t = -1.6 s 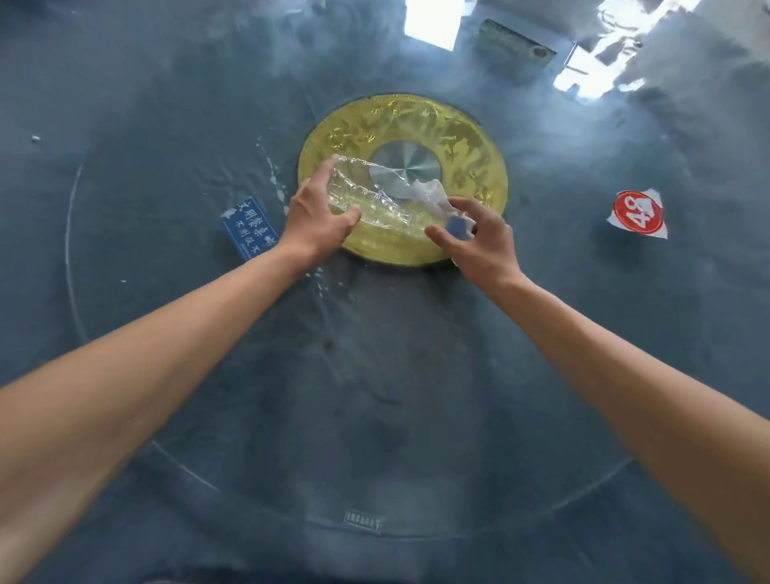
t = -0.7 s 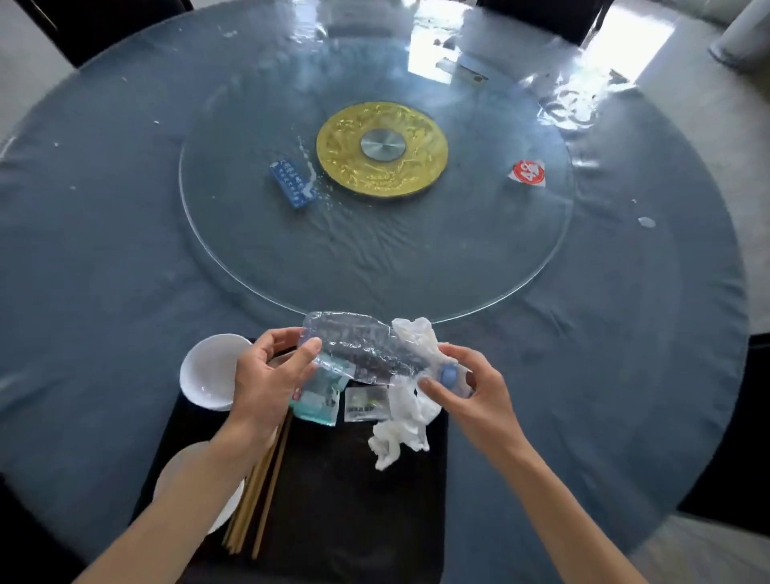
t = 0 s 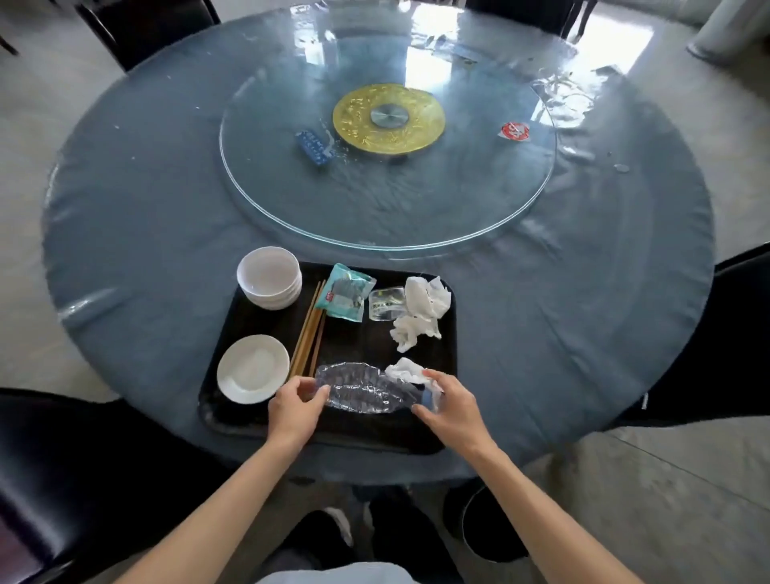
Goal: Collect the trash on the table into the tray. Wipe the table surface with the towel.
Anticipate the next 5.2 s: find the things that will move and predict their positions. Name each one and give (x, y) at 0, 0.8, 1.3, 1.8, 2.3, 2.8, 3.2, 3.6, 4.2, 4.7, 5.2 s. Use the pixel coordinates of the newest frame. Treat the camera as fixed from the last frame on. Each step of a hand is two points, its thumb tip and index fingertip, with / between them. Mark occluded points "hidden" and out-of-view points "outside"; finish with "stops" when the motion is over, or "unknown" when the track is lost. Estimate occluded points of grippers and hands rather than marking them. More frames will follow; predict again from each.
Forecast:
left hand: (327, 385)/(319, 384) (355, 470)/(339, 410) (423, 505)/(427, 436) outside outside unknown
right hand: (412, 410)/(422, 374) (471, 484)/(502, 420) (562, 547)/(622, 484) outside unknown

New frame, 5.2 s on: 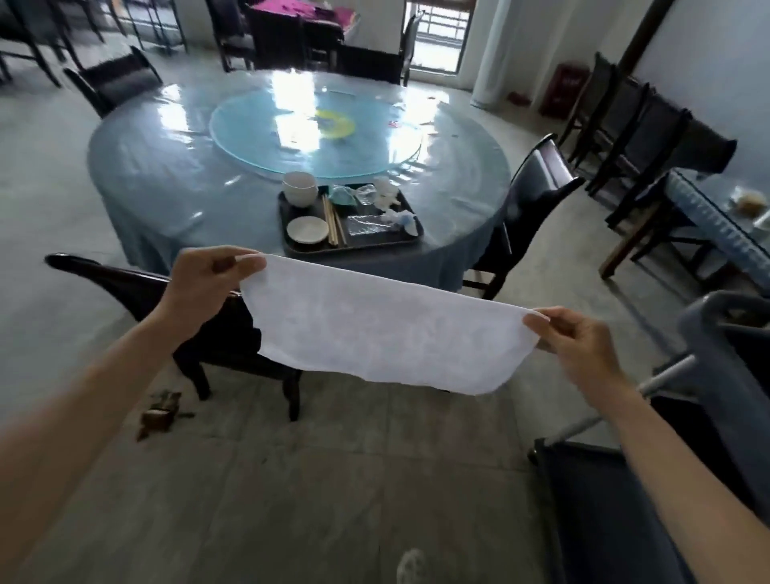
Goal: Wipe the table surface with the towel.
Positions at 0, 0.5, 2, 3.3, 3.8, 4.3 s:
white towel: (391, 328) (161, 253) (168, 190) (156, 158) (154, 136) (158, 125)
left hand: (261, 263)/(262, 259) (2, 239)/(3, 228) (166, 190)/(167, 176) (154, 156)/(147, 145) (153, 131)/(150, 124) (155, 125)/(155, 114)
right hand: (529, 323)/(526, 317) (275, 202)/(275, 203) (170, 196)/(187, 183) (153, 159)/(170, 148) (152, 136)/(170, 128) (157, 125)/(174, 119)

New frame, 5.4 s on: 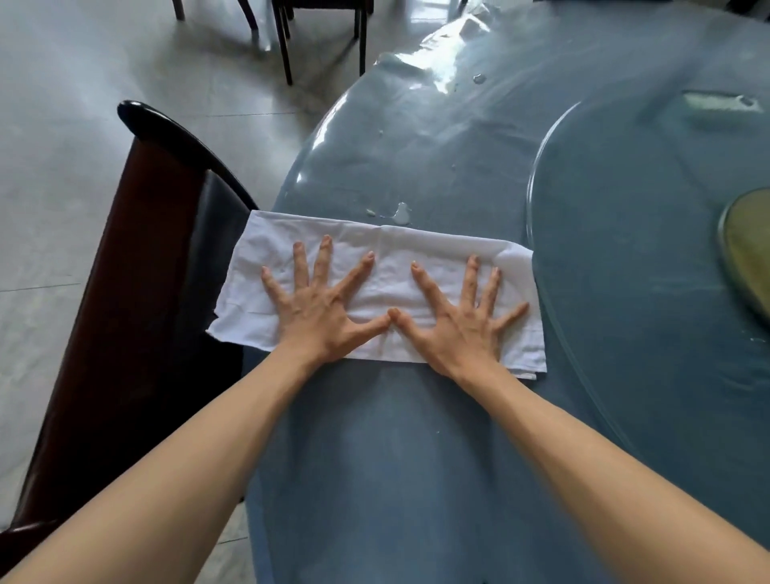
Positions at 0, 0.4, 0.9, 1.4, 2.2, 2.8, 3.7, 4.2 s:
white towel: (383, 290) (376, 230) (385, 184) (403, 142) (421, 107) (463, 75) (514, 44) (537, 39)
left hand: (396, 312)/(367, 248) (378, 237)/(370, 191) (383, 181)/(382, 149) (399, 143)/(405, 110) (416, 116)/(431, 82) (458, 74)/(477, 53) (510, 39)/(532, 27) (536, 35)/(557, 25)
right hand: (395, 309)/(421, 262) (382, 244)/(418, 212) (389, 195)/(427, 170) (402, 151)/(442, 134) (420, 120)/(460, 105) (462, 88)/(500, 80) (514, 53)/(548, 52) (541, 43)/(573, 48)

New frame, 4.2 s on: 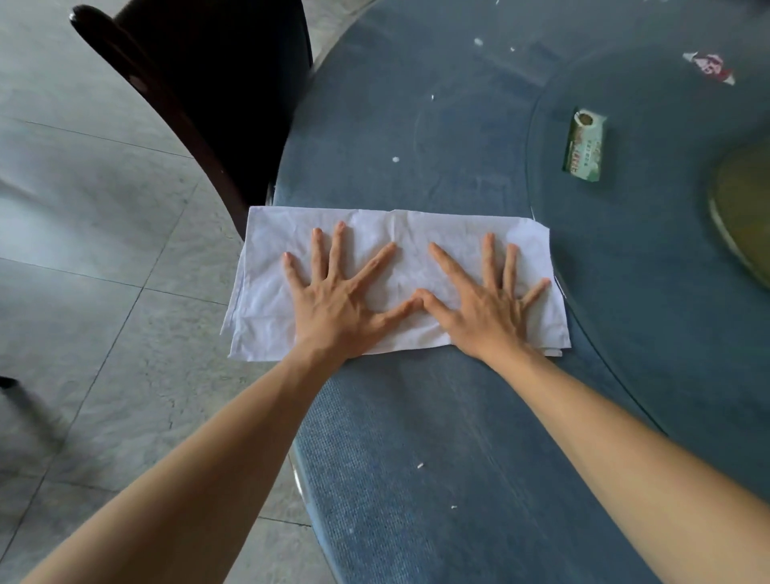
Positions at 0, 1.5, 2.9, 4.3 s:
white towel: (398, 282) (592, 549) outside (410, 333)
left hand: (417, 297)/(389, 240) outside outside (412, 271)/(423, 247)
right hand: (422, 290)/(440, 244) outside outside (446, 382)/(510, 383)

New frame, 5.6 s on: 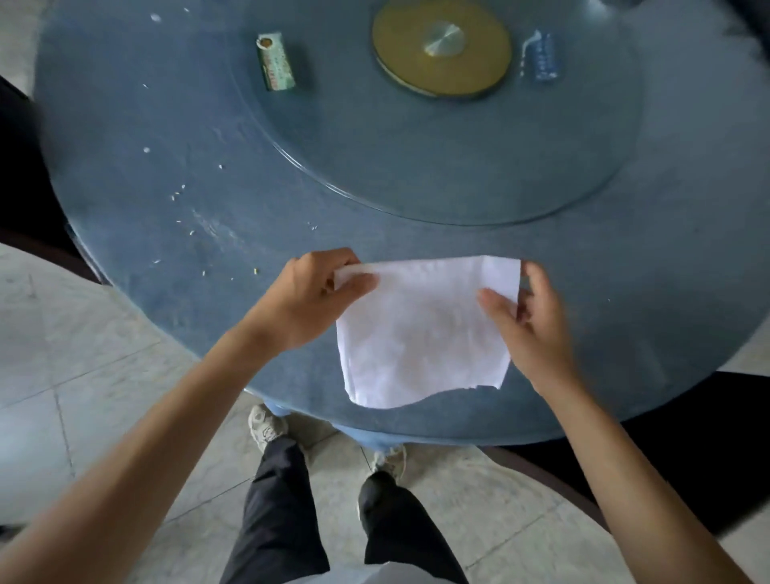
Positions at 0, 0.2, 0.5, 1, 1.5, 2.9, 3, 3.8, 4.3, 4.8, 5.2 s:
white towel: (423, 328) (406, 367) (393, 369) (318, 322) (224, 240) (171, 159) (171, 156) (275, 238) (234, 184) (147, 90) (165, 229)
left hand: (371, 278)/(350, 292) (352, 336)/(344, 341) (388, 405)/(359, 359) (299, 339)/(275, 322) (194, 254)/(169, 237) (149, 129)/(155, 149) (152, 122)/(163, 145) (98, 153)/(98, 141) (74, 103)/(77, 84) (87, 105)/(83, 82) (86, 110)/(90, 83)
right hand: (482, 293)/(495, 263) (439, 324)/(445, 287) (392, 409)/(377, 369) (313, 351)/(300, 317) (217, 268)/(204, 233) (112, 167)/(177, 124) (127, 164)/(184, 119) (236, 239)/(277, 205) (205, 181)/(229, 151) (132, 91)/(154, 76) (149, 227)/(184, 215)

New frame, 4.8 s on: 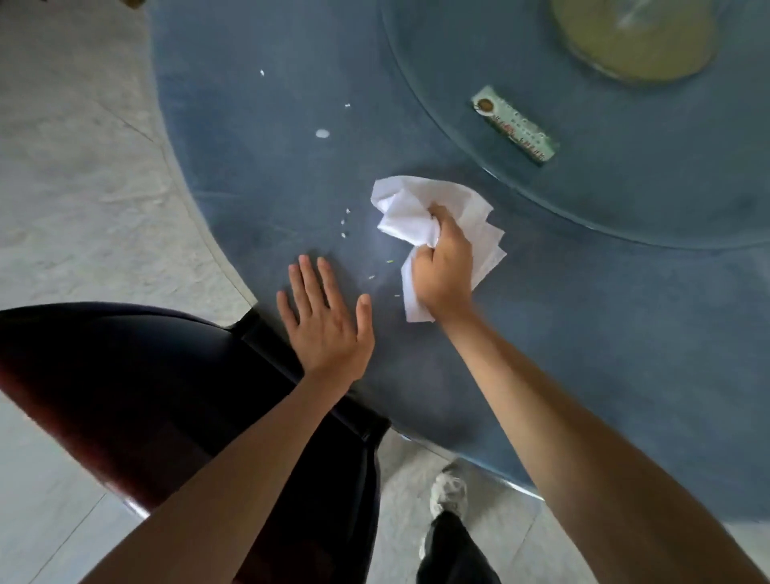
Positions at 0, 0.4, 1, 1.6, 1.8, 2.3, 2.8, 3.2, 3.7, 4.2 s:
white towel: (436, 241) (703, 422) (549, 376) (361, 224) (366, 231) (471, 290) (355, 231) (297, 57) (351, 141) (287, 4)
left hand: (358, 297)/(315, 267) (363, 303)/(330, 264) (341, 273)/(311, 251) (262, 184)/(255, 165) (266, 183)/(256, 166) (267, 184)/(256, 165) (238, 58)/(235, 38) (225, 7)/outside (227, 11)/outside outside
right hand: (428, 253)/(422, 217) (661, 427)/(687, 389) (487, 365)/(514, 320) (311, 201)/(339, 184) (315, 221)/(332, 196) (432, 322)/(450, 279) (331, 202)/(355, 185) (269, 28)/(288, 17) (333, 99)/(385, 141) outside

